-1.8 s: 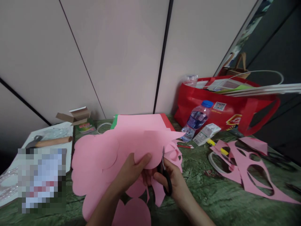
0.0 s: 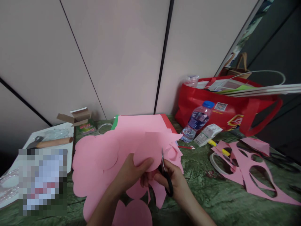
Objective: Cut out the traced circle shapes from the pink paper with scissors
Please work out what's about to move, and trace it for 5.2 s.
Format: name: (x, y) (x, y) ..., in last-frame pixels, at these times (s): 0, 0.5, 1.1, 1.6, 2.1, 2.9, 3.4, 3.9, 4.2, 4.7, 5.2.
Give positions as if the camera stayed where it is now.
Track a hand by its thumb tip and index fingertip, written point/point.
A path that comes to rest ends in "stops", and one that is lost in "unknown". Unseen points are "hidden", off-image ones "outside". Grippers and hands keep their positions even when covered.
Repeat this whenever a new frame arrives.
left hand: (153, 159)/(151, 177) (153, 158)/(151, 177) (152, 155)/(151, 175) (149, 154)/(150, 174) (149, 153)/(144, 175) (153, 160)/(146, 180) (152, 158)/(145, 180) (151, 156)/(145, 179) (151, 155)/(145, 179) (149, 152)/(144, 176) (151, 155)/(143, 176)

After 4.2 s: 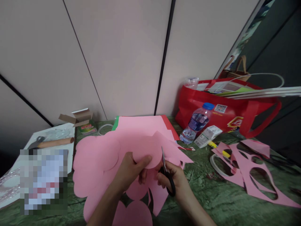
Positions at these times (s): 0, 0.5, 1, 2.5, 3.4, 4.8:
left hand: (151, 156)/(146, 179) (149, 153)/(145, 176) (151, 156)/(144, 176) (152, 158)/(143, 178) (150, 156)/(141, 177) (154, 158)/(153, 178)

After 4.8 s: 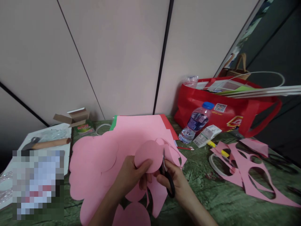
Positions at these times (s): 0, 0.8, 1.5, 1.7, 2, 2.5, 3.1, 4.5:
left hand: (152, 160)/(151, 181) (153, 162)/(150, 183) (153, 160)/(150, 184) (152, 160)/(149, 183) (152, 159)/(149, 182) (151, 158)/(148, 180) (149, 157)/(147, 180) (146, 157)/(143, 181)

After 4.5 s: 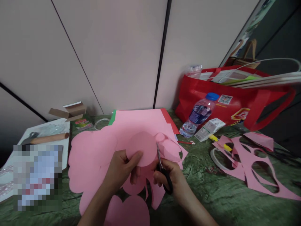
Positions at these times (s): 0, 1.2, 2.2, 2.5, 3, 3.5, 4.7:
black-handled scissors: (161, 169) (164, 168) (173, 163) (175, 163) (173, 164) (173, 165) (166, 170)
pink paper circle piece: (142, 149) (143, 145) (147, 153) (149, 155) (149, 154) (149, 154) (143, 157)
left hand: (143, 152)/(140, 175) (141, 148)/(137, 167) (145, 154)/(135, 171) (147, 157)/(136, 173) (146, 155)/(136, 170) (145, 153)/(136, 169) (142, 149)/(132, 164)
right hand: (149, 173)/(154, 173) (152, 171)/(156, 173) (160, 159)/(160, 161) (160, 161)/(161, 160) (157, 164)/(159, 162) (157, 166)/(159, 163) (153, 175)/(155, 174)

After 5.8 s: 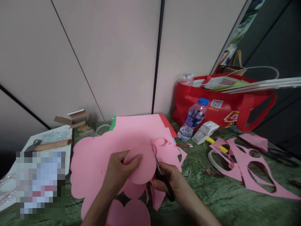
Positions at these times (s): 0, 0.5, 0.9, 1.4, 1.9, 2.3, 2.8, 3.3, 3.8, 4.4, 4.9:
black-handled scissors: (160, 174) (161, 174) (170, 164) (187, 158) (180, 160) (175, 166) (185, 158) (181, 159) (179, 160) stops
pink paper circle piece: (141, 164) (140, 164) (125, 151) (129, 152) hidden hidden hidden hidden hidden hidden hidden
pink paper sheet with cut-outs: (157, 194) (157, 194) (157, 194) (162, 175) (152, 191) (140, 193) (144, 174) (146, 170) (145, 167) stops
left hand: (140, 155)/(126, 167) (140, 156)/(127, 168) (124, 147)/(122, 150) (141, 156)/(135, 149) (139, 152)/(139, 140) (131, 148)/(131, 137) (121, 146)/(120, 140) (122, 144)/(122, 141) (66, 154)/(13, 156) (65, 166)/(20, 168) (67, 161)/(21, 166)
right hand: (151, 184)/(154, 181) (150, 183)/(155, 183) (160, 163)/(162, 159) (179, 152)/(181, 148) (168, 160)/(170, 157) (162, 172)/(167, 165) (172, 156)/(177, 152) (168, 159)/(173, 154) (166, 160)/(171, 156) stops

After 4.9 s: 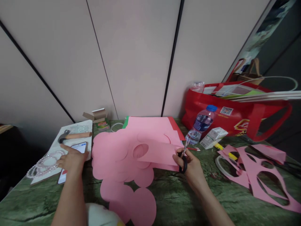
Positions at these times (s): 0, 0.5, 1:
black-handled scissors: (183, 158) (192, 157) (190, 163)
pink paper sheet with cut-outs: (156, 153) (163, 151) (154, 144)
left hand: (90, 148)/(60, 146) (168, 150)/(169, 159) (141, 144)/(137, 135)
right hand: (172, 156)/(177, 153) (182, 151)/(185, 150) (178, 157)/(181, 155)

